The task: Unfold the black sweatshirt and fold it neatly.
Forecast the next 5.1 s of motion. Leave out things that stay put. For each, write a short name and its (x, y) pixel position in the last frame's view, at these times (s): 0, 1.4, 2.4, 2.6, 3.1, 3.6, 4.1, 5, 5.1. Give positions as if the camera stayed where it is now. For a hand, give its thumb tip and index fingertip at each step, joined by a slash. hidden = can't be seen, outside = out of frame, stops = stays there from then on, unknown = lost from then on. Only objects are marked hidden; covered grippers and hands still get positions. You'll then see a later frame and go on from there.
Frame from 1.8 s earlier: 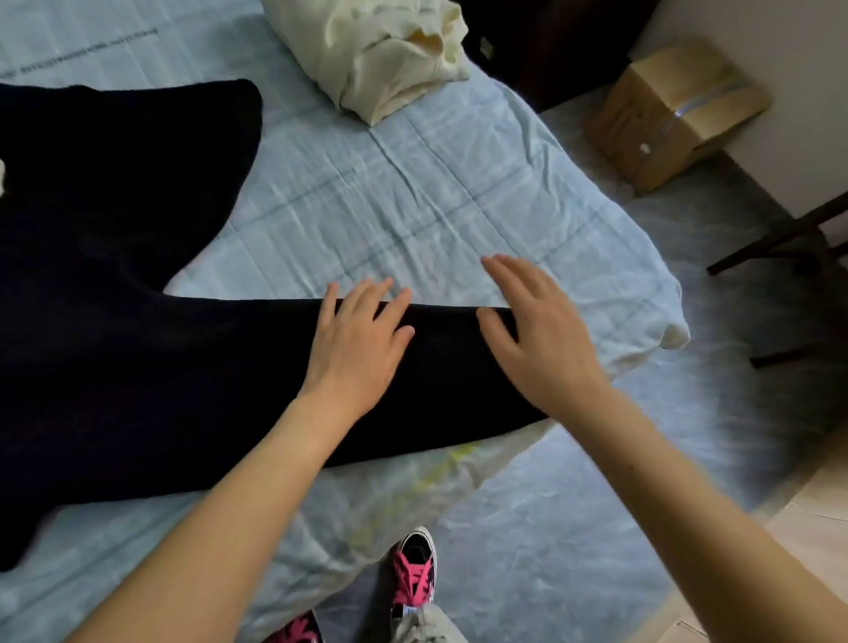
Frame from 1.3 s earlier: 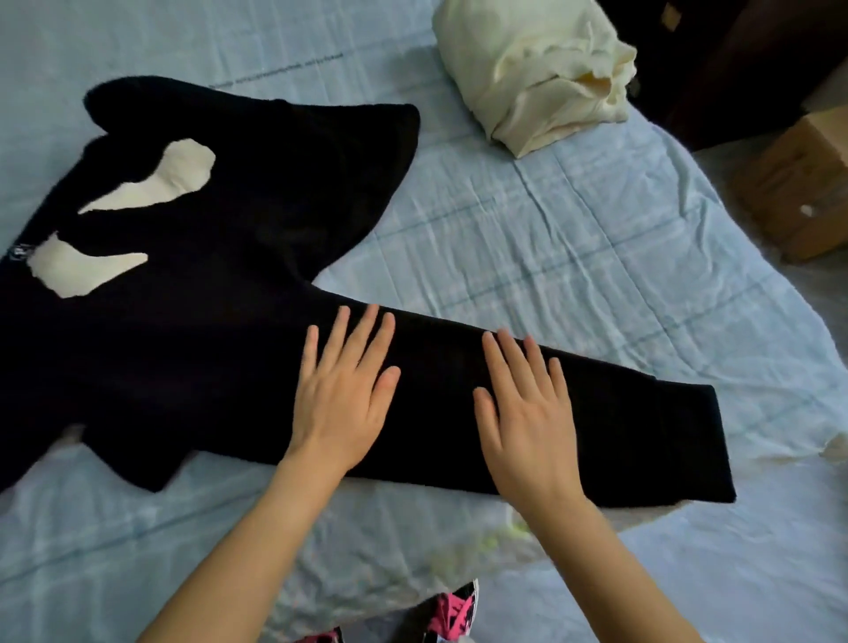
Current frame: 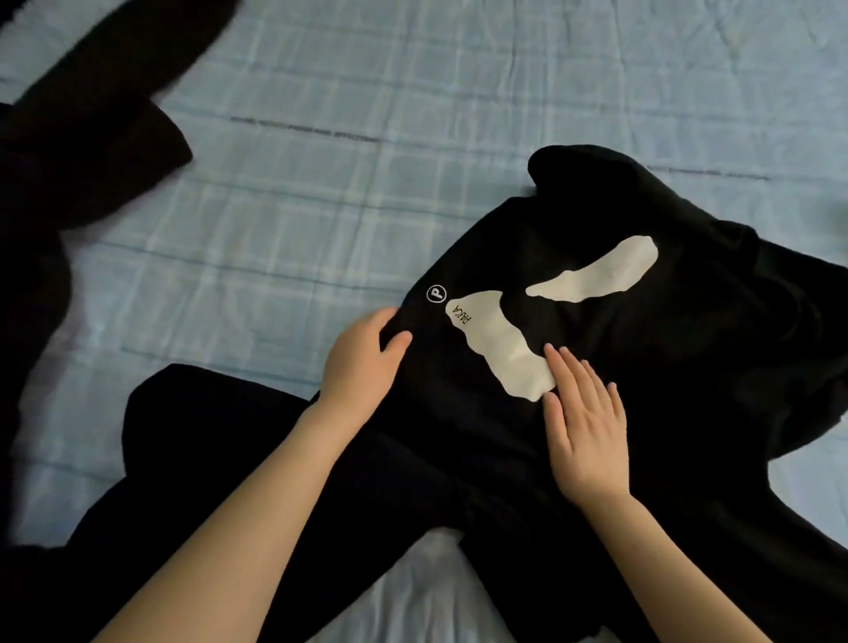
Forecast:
black hooded sweatshirt with white print: (583, 384) (708, 479) (722, 478) (731, 474) (673, 445) (579, 367) (455, 280) (493, 347) (493, 330)
left hand: (410, 331)/(399, 312) (573, 343)/(571, 374) (578, 395)/(590, 369) (516, 323)/(533, 293) (404, 326)/(378, 304) (391, 249)/(335, 172) (258, 83)/(211, 33) (281, 192)/(276, 149) (260, 163)/(252, 118)
right hand: (554, 392)/(550, 347) (603, 331)/(583, 311) (754, 256)/(772, 237) (730, 259)/(739, 250) (544, 280)/(528, 258) (446, 260)/(425, 189) (359, 93)/(340, 41) (413, 178)/(391, 151) (401, 148)/(380, 116)

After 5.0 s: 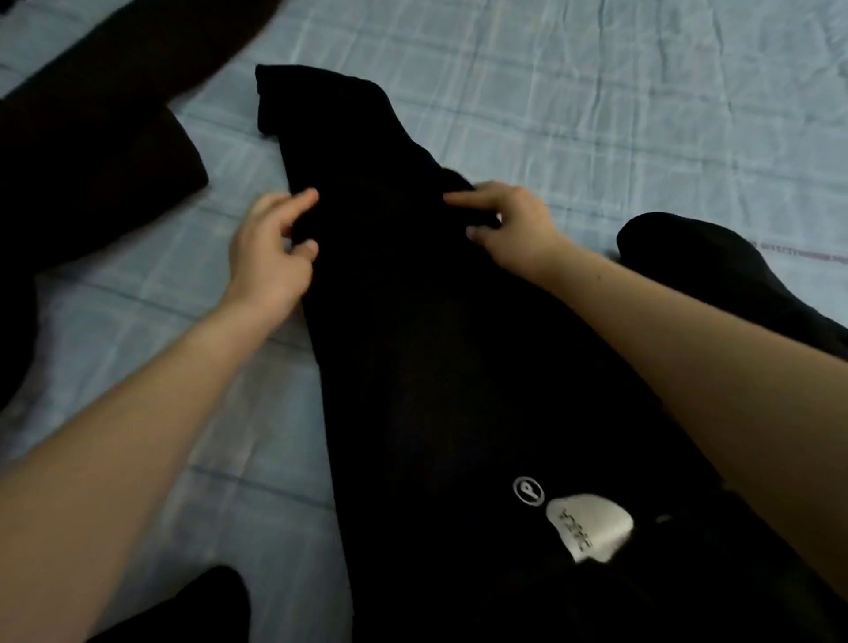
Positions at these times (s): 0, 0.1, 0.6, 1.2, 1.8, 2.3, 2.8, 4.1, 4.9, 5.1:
black hooded sweatshirt with white print: (570, 491) (568, 462) (606, 470) (632, 474) (699, 440) (606, 451) (606, 451) (636, 582) outside outside
left hand: (311, 245)/(309, 191) (288, 207)/(284, 150) (472, 392)/(470, 341) (747, 226)/(702, 192) (837, 154)/outside (781, 359)/(787, 311) (683, 560)/(679, 491) outside outside outside
right hand: (475, 239)/(450, 202) (465, 201)/(442, 158) (651, 502)/(664, 438) outside outside (836, 443)/outside (735, 636)/(731, 559) outside outside outside

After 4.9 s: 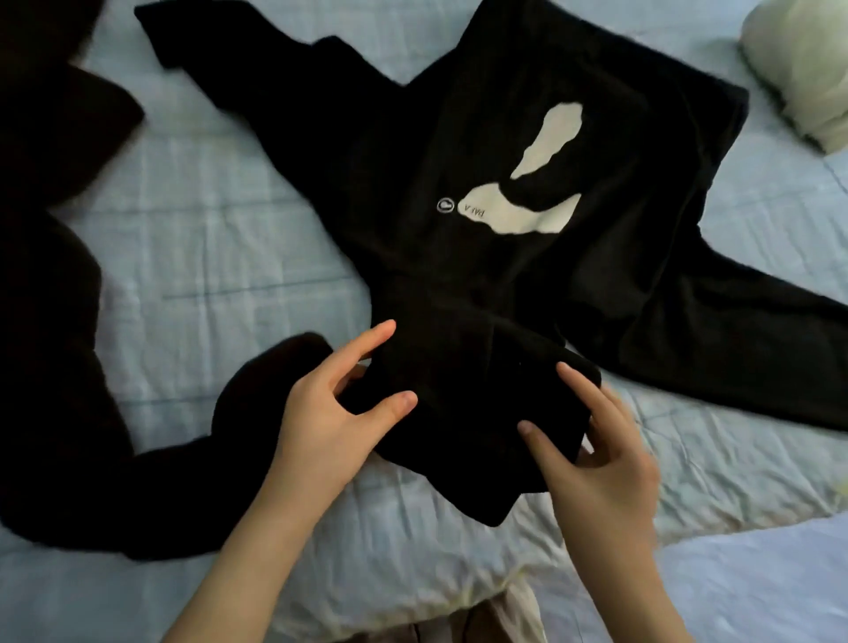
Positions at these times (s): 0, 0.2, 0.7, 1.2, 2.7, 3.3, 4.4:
black hooded sweatshirt with white print: (523, 225) (537, 200) (524, 210) (534, 202) (508, 205) (483, 196) (483, 196)
left hand: (411, 397)/(390, 325) (461, 264)/(448, 187) (492, 206)/(478, 163) (509, 149)/(499, 119) (514, 176)/(504, 142) (612, 284)/(606, 248) (813, 427)/(837, 379)
right hand: (519, 432)/(556, 374) (554, 300)/(601, 232) (572, 215)/(579, 193) (559, 187)/(569, 158) (536, 171)/(544, 137) (730, 311)/(741, 283) outside

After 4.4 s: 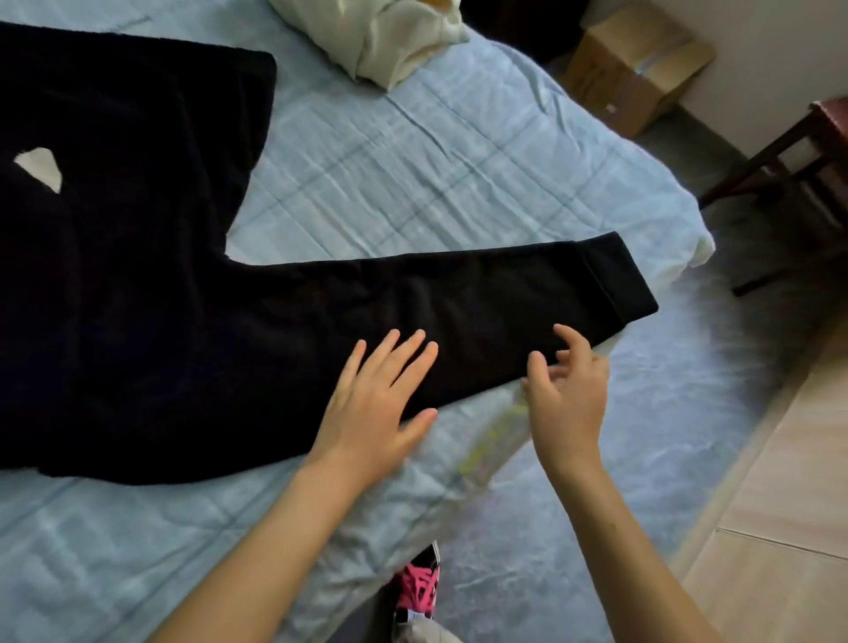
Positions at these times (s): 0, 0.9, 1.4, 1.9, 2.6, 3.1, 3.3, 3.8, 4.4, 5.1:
black hooded sweatshirt with white print: (106, 265) (72, 265) (91, 253) outside outside outside outside outside outside outside
left hand: (428, 410)/(430, 346) (149, 286)/(170, 243) outside outside outside outside outside outside outside outside
right hand: (538, 353)/(556, 326) (366, 299)/(412, 217) outside outside outside outside outside outside (48, 267)/(27, 221) outside

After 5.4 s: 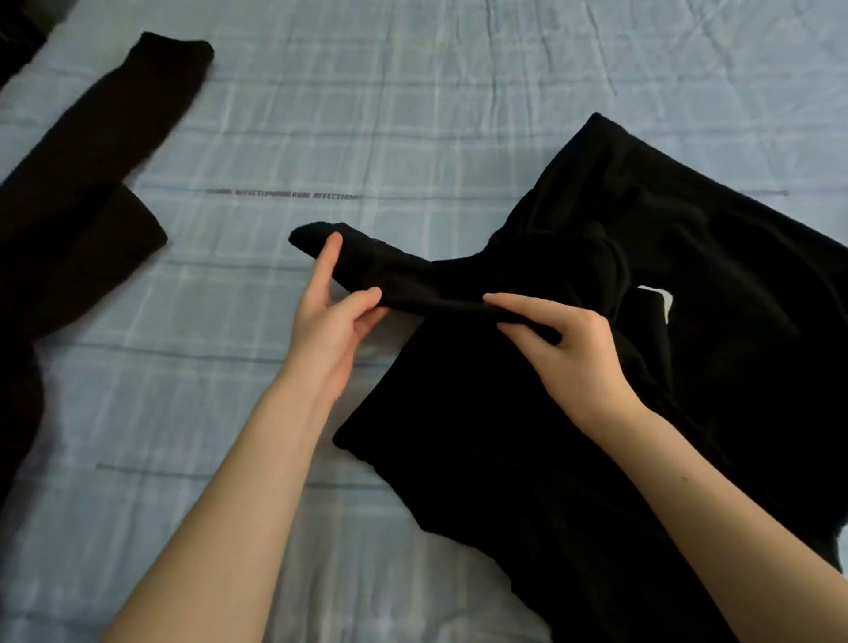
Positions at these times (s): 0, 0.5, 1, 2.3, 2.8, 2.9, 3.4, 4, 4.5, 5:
black hooded sweatshirt with white print: (610, 384) (660, 399) (675, 412) (634, 381) (640, 389) (624, 392) (626, 501) outside outside (652, 466)
left hand: (378, 295)/(341, 235) (662, 387)/(645, 296) (674, 431)/(757, 410) (611, 312)/(600, 275) (458, 394)/(445, 335) (440, 407)/(426, 348) (375, 560)/(380, 476) outside outside/(418, 587) (523, 330)/(491, 278)
right hand: (504, 323)/(486, 292) (783, 477)/(807, 452) (759, 349)/(793, 282) (772, 385)/(782, 337) (695, 558)/(721, 504) (665, 596)/(725, 557) outside outside outside outside

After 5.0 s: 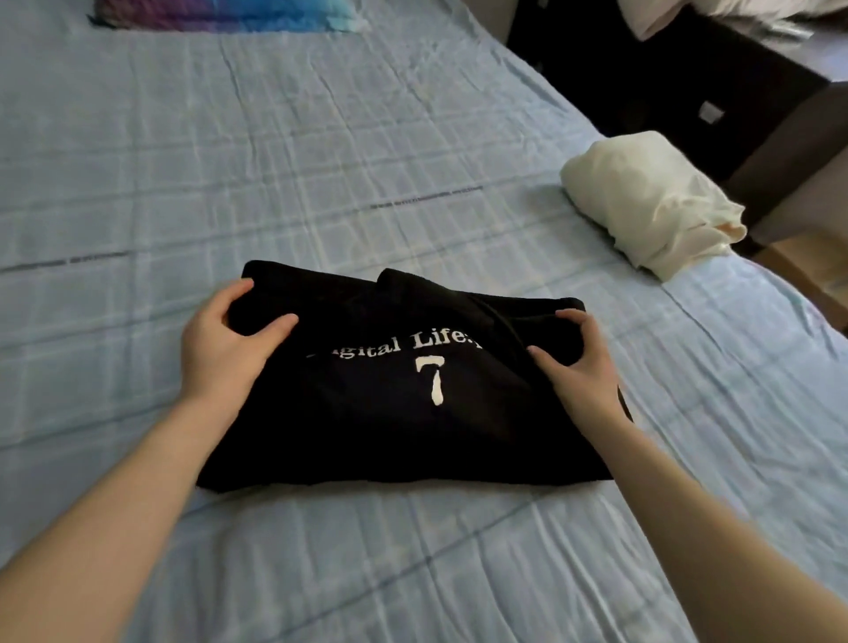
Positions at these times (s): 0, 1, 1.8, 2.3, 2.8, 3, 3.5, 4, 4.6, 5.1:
black hooded sweatshirt with white print: (417, 384) (427, 375) (429, 380) (423, 374) (432, 377) (434, 376) (434, 376) (419, 370) (449, 368) (544, 351)
left hand: (294, 316)/(257, 283) (418, 357)/(417, 323) (416, 358)/(418, 326) (414, 357)/(417, 326) (403, 316)/(404, 289) (355, 314)/(350, 285) (389, 359)/(384, 326) (245, 387)/(205, 370) (305, 403)/(306, 310) (571, 381)/(579, 286)
right hand: (529, 345)/(555, 314) (475, 298)/(472, 270) (526, 281)/(546, 311) (532, 288)/(553, 307) (485, 301)/(485, 287) (486, 315)/(486, 299) (410, 362)/(412, 327) (420, 366)/(418, 333) (421, 364)/(417, 330) (590, 412)/(601, 362)

